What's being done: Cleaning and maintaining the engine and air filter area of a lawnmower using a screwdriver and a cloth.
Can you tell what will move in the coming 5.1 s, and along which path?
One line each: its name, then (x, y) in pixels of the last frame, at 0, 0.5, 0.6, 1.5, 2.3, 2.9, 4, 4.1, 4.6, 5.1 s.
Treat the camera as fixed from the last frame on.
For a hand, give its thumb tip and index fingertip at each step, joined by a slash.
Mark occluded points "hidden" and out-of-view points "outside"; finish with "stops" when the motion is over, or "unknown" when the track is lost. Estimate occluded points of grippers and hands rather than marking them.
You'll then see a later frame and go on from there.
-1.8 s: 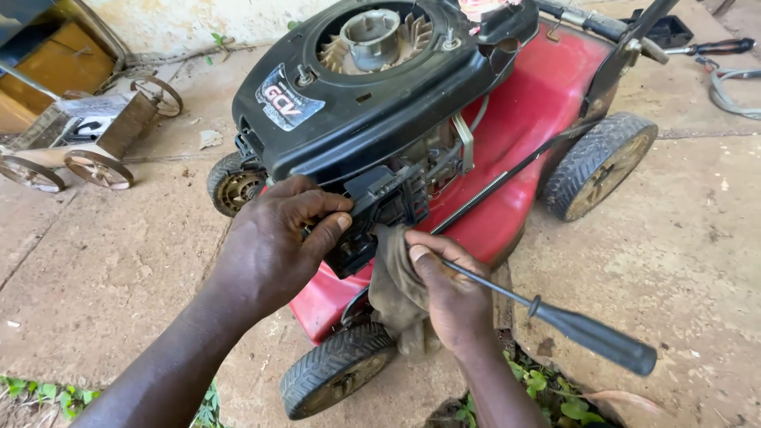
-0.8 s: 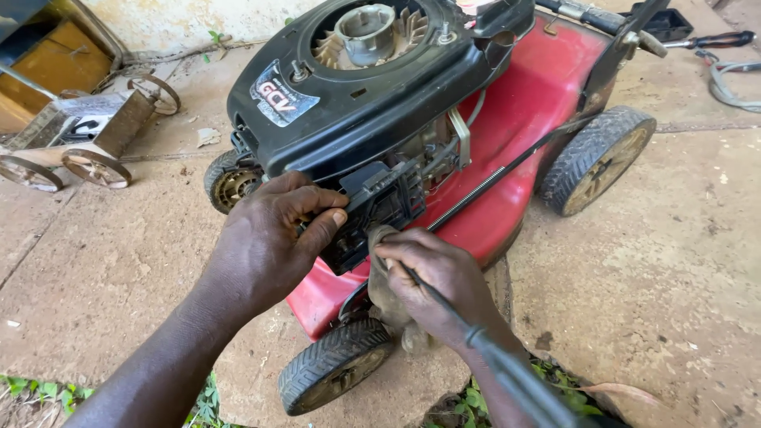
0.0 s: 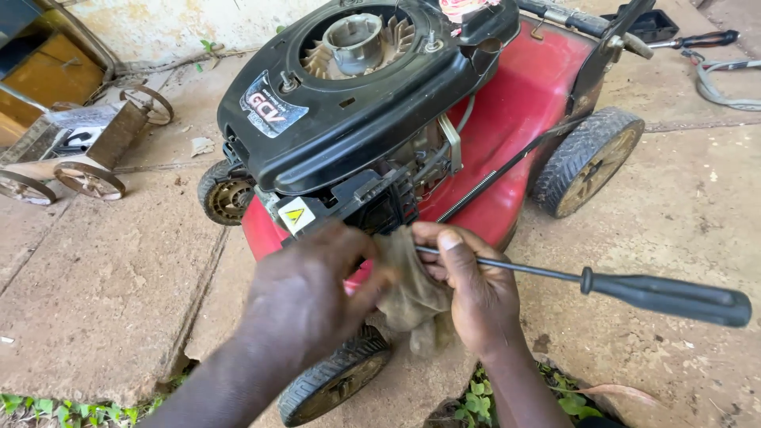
black-handled screwdriver: (583, 281) (580, 278) (562, 248) (366, 210) (370, 269) (403, 216) (372, 237) (385, 223) (447, 235) (440, 248)
dirty brown cloth: (410, 291) (397, 312) (389, 316) (376, 292) (380, 285) (382, 268) (360, 297) (366, 300) (403, 296) (398, 296)
left hand: (381, 267)/(358, 257) (357, 284)/(361, 289) (356, 271)/(366, 276) (288, 216)/(303, 211) (287, 236)/(304, 223) (313, 249)/(315, 235) (308, 250)/(309, 242) (309, 249)/(309, 241) (308, 251)/(309, 243) (303, 246)/(303, 230)
right hand: (451, 241)/(419, 231) (464, 259)/(415, 284) (456, 268)/(421, 283) (374, 245)/(375, 252) (379, 253)/(383, 245) (396, 244)/(397, 233) (377, 251)/(380, 260) (381, 246)/(372, 251) (415, 258)/(397, 264) (421, 254)/(395, 266)

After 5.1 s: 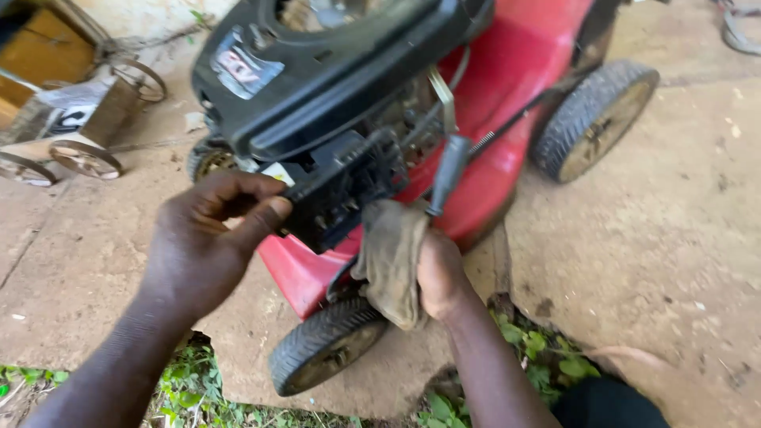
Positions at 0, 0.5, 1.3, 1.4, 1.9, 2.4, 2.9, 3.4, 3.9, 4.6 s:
black-handled screwdriver: (434, 209) (414, 246) (493, 292) (509, 301) (474, 294) (455, 251) (355, 298) (432, 234) (505, 210) (499, 140)
dirty brown cloth: (392, 262) (360, 259) (322, 303) (321, 290) (357, 264) (363, 270) (344, 216) (367, 281) (354, 271) (376, 257)
left hand: (282, 214)/(281, 196) (342, 314)/(353, 290) (298, 225)/(288, 245) (290, 216)/(282, 222) (358, 333)/(370, 280) (324, 278)/(311, 277) (326, 261)/(320, 270) (325, 270)/(311, 287) (349, 298)/(339, 263) (392, 317)/(356, 227)
right hand: (415, 216)/(389, 230) (372, 241)/(344, 250) (419, 280)/(390, 266) (433, 290)/(395, 279) (411, 273)/(387, 246) (401, 243)/(380, 231) (339, 263)/(334, 239) (391, 242)/(367, 249) (401, 225)/(392, 210) (415, 173)/(409, 177)

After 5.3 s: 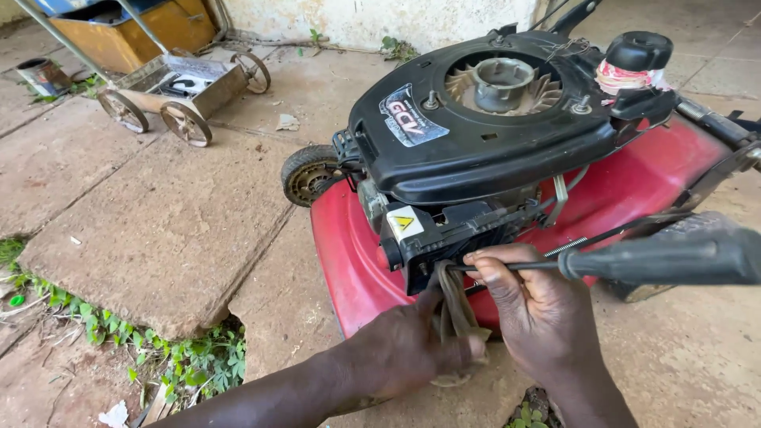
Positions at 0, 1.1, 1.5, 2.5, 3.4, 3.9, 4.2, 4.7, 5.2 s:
black-handled screwdriver: (565, 264) (648, 410) (610, 409) (588, 275) (604, 267) (501, 275) (580, 212) (547, 197) (538, 425)
dirty brown cloth: (453, 316) (492, 309) (469, 347) (453, 330) (454, 321) (446, 335) (445, 325) (446, 326) (431, 338)
left hand: (477, 347)/(448, 299) (492, 384)/(507, 304) (438, 285)/(441, 302) (407, 303)/(387, 319) (405, 292)/(386, 315) (408, 294)/(389, 316) (406, 290)/(389, 301) (408, 290)/(390, 311) (399, 288)/(379, 310)
right hand: (487, 272)/(481, 265) (588, 370)/(572, 336) (555, 371)/(549, 339) (499, 271)/(490, 266) (579, 242)/(550, 251) (456, 276)/(456, 274) (500, 229)/(482, 246) (484, 226)/(473, 245) (468, 357)/(463, 330)

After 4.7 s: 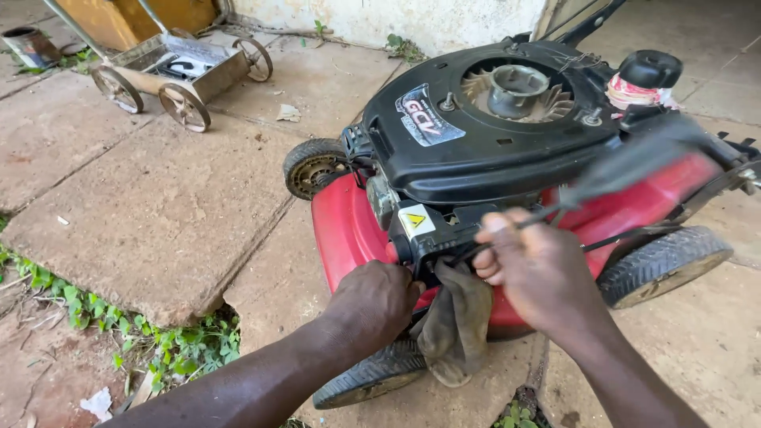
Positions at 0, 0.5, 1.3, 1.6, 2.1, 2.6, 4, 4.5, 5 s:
black-handled screwdriver: (564, 202) (542, 424) outside outside outside outside (541, 403) (541, 391) outside
dirty brown cloth: (455, 323) (439, 335) (446, 319) (443, 318) (438, 319) (443, 317) (476, 318) (477, 322) (512, 308)
left hand: (417, 286)/(398, 306) (408, 284)/(386, 305) (406, 287)/(393, 292) (408, 284)/(388, 304) (408, 286)/(388, 308) (407, 286)/(388, 308) (421, 338)/(402, 333) (418, 342)/(402, 333) (418, 351)/(404, 339)
right hand: (500, 226)/(486, 245) (475, 355)/(470, 329) (430, 361)/(430, 332) (438, 359)/(437, 327) (443, 357)/(446, 329) (433, 360)/(435, 332) (501, 336)/(504, 304) (508, 337)/(504, 296) (538, 325)/(544, 289)

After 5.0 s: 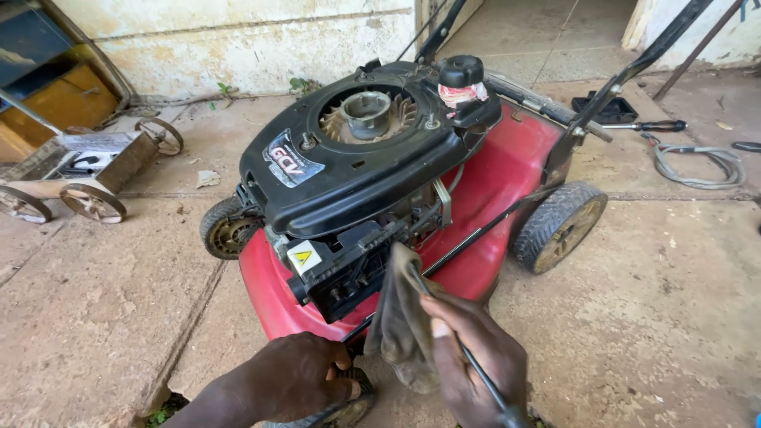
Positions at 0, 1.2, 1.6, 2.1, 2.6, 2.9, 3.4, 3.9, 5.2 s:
black-handled screwdriver: (507, 411) (530, 316) (545, 315) (559, 327) (546, 298) (539, 310) (584, 314) (521, 354) (535, 325)
dirty brown cloth: (404, 321) (413, 312) (411, 306) (412, 305) (414, 303) (417, 304) (419, 304) (412, 305) (423, 312)
left hand: (348, 384)/(339, 373) (329, 276)/(327, 256) (330, 276)/(326, 255) (330, 274)/(327, 255) (326, 273)/(326, 256) (329, 272)/(326, 255) stops
right hand: (432, 330)/(427, 295) (474, 276)/(451, 260) (484, 276)/(462, 259) (478, 276)/(456, 261) (467, 266)/(436, 255) (450, 258)/(430, 232) (480, 263)/(453, 244) (433, 272)/(430, 238) (441, 269)/(423, 249)

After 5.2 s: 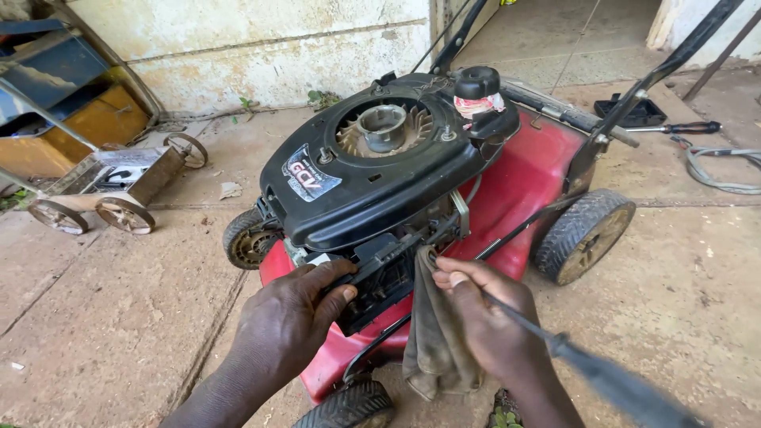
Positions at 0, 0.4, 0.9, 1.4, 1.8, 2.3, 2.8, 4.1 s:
black-handled screwdriver: (554, 344) (552, 376) (537, 418) outside (486, 419) (538, 407) (545, 383) (568, 362)
dirty brown cloth: (438, 328) (439, 338) (423, 356) (423, 367) (430, 394) (432, 330) (429, 332) (429, 338)
left hand: (347, 292)/(346, 273) (349, 292)/(347, 271) (412, 327)/(411, 320) (402, 303)/(415, 302) (434, 330)/(441, 320) (380, 277)/(368, 254) (382, 275)/(380, 264) (375, 275)/(374, 268)
right hand: (456, 285)/(437, 264) (464, 304)/(447, 285) (464, 360)/(455, 346) (486, 377)/(480, 366) (443, 367)/(440, 354) (456, 329)/(458, 315) (447, 299)/(444, 285) (465, 300)/(451, 286)

